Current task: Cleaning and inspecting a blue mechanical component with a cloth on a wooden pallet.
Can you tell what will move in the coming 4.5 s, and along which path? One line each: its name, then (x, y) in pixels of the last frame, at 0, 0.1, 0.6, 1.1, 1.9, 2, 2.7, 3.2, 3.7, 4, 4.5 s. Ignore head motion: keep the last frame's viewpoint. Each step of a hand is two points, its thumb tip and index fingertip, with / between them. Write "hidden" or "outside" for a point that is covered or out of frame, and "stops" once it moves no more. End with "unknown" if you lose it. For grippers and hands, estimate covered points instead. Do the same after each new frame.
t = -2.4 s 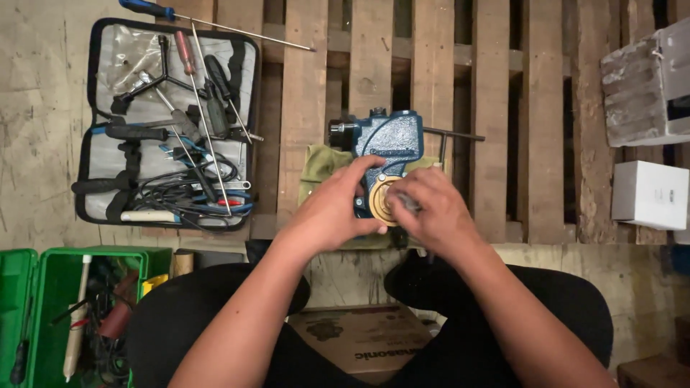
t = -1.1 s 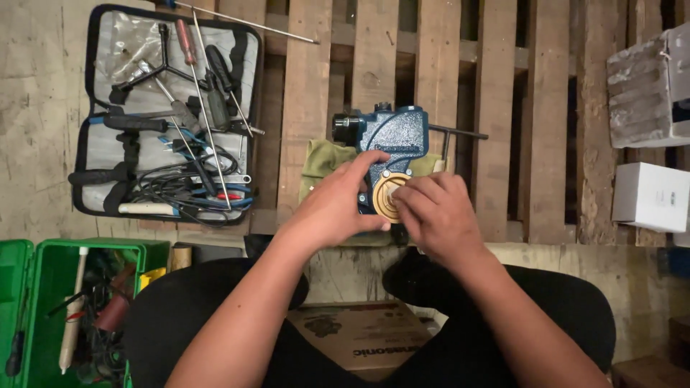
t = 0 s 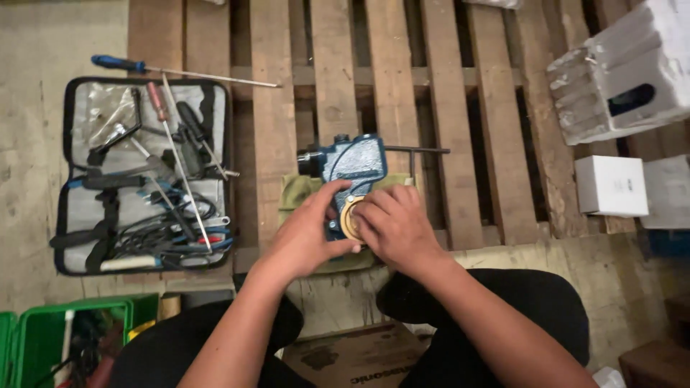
left hand: (355, 251)/(350, 183) (353, 251)/(348, 184) (354, 254)/(349, 185) (353, 252)/(347, 185) (353, 251)/(344, 186) (354, 250)/(345, 185) (353, 251)/(345, 187) (343, 250)/(344, 188) (330, 210)/(291, 145) (299, 172)/(246, 131) (249, 149)/(190, 94)
right hand: (358, 214)/(360, 212) (362, 212)/(366, 210) (372, 219)/(377, 216) (369, 227)/(373, 220) (359, 232)/(361, 210) (353, 232)/(351, 212) (365, 237)/(367, 223) (346, 242)/(341, 236) (362, 225)/(371, 224) (367, 233)/(354, 215) (363, 227)/(356, 212)

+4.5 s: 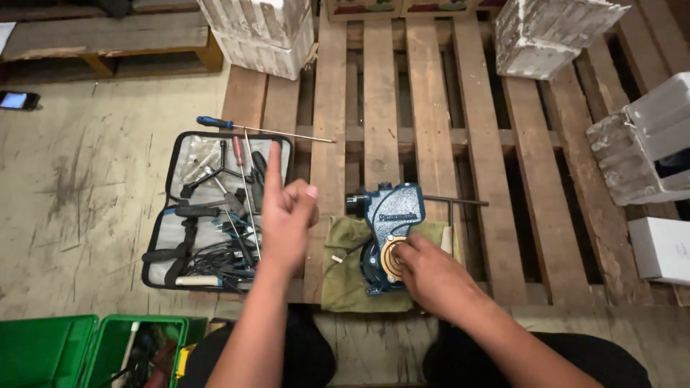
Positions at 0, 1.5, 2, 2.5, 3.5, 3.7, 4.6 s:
small white wiping cloth: hidden (391, 243) (440, 238) (438, 241) (395, 245) (397, 255) (395, 253)
left hand: (315, 190)/(276, 148) (395, 291)/(391, 234) (398, 290)/(395, 233) (395, 289)/(396, 238) (394, 291)/(397, 235) (397, 296)/(397, 235) (397, 289)/(397, 234)
right hand: (402, 267)/(396, 254) (397, 271)/(389, 265) (444, 228)/(453, 184) (411, 261)/(401, 232) (393, 271)/(387, 251) (405, 259)/(395, 247) (401, 262)/(397, 242)

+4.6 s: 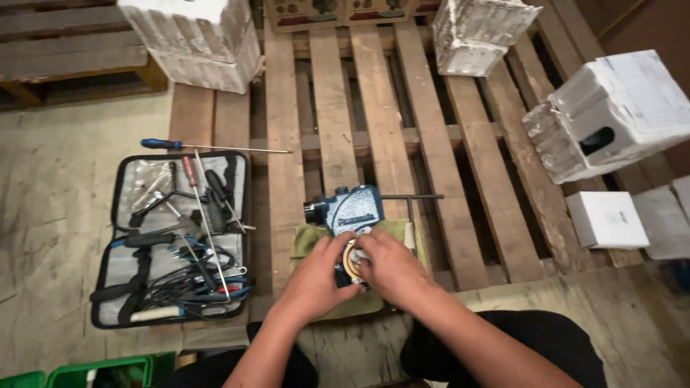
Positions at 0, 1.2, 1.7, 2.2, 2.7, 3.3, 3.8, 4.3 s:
small white wiping cloth: (358, 254) (357, 242) (358, 249) (357, 246) (357, 244) (354, 247) (371, 242) (374, 242)
right hand: (365, 262)/(359, 243) (365, 271)/(354, 258) (369, 273)/(358, 255) (369, 267)/(360, 261) (362, 270)/(353, 257) (364, 269)/(352, 257) (358, 264)/(355, 260) (368, 276)/(352, 249)

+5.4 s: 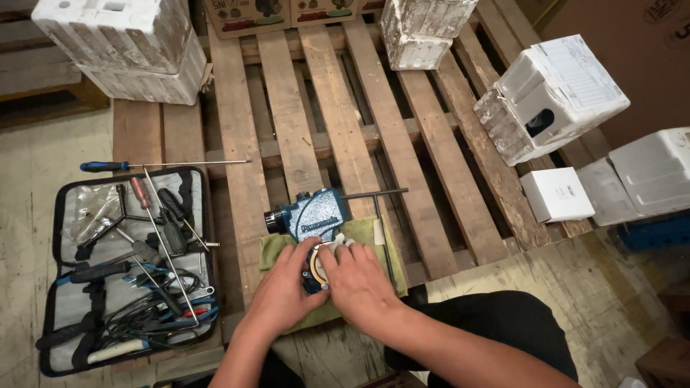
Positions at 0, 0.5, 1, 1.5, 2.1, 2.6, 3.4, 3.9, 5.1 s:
small white wiping cloth: (337, 244) (321, 250) (324, 244) (329, 242) (319, 261) (312, 255) (320, 270) (323, 272) (326, 270)
left hand: (327, 294)/(320, 240) (326, 294)/(320, 240) (326, 294)/(319, 239) (325, 294)/(317, 238) (325, 278)/(308, 232) (302, 302)/(269, 230) (306, 318)/(267, 237) (323, 323)/(283, 236) (337, 334)/(288, 252)
right hand: (343, 280)/(323, 249) (328, 266)/(328, 253) (326, 273)/(322, 259) (331, 270)/(324, 252) (317, 260)/(319, 253) (312, 252)/(304, 244) (315, 268)/(308, 250) (317, 268)/(311, 245) (316, 261)/(313, 238)

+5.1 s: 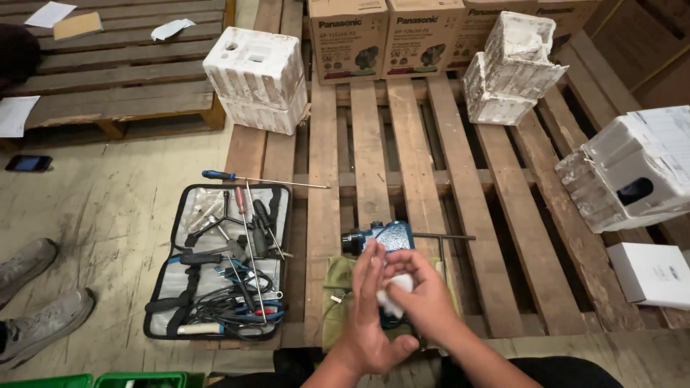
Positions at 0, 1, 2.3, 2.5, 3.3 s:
small white wiping cloth: (395, 293) (415, 279) (389, 279) (392, 280) (386, 281)
left hand: (415, 343)/(380, 262) (400, 309)/(360, 246) (392, 318)/(387, 268) stops
right hand: (386, 283)/(387, 261) (377, 305)/(376, 303) (394, 292)/(396, 288) (395, 292)/(402, 283) (392, 291)/(394, 283)

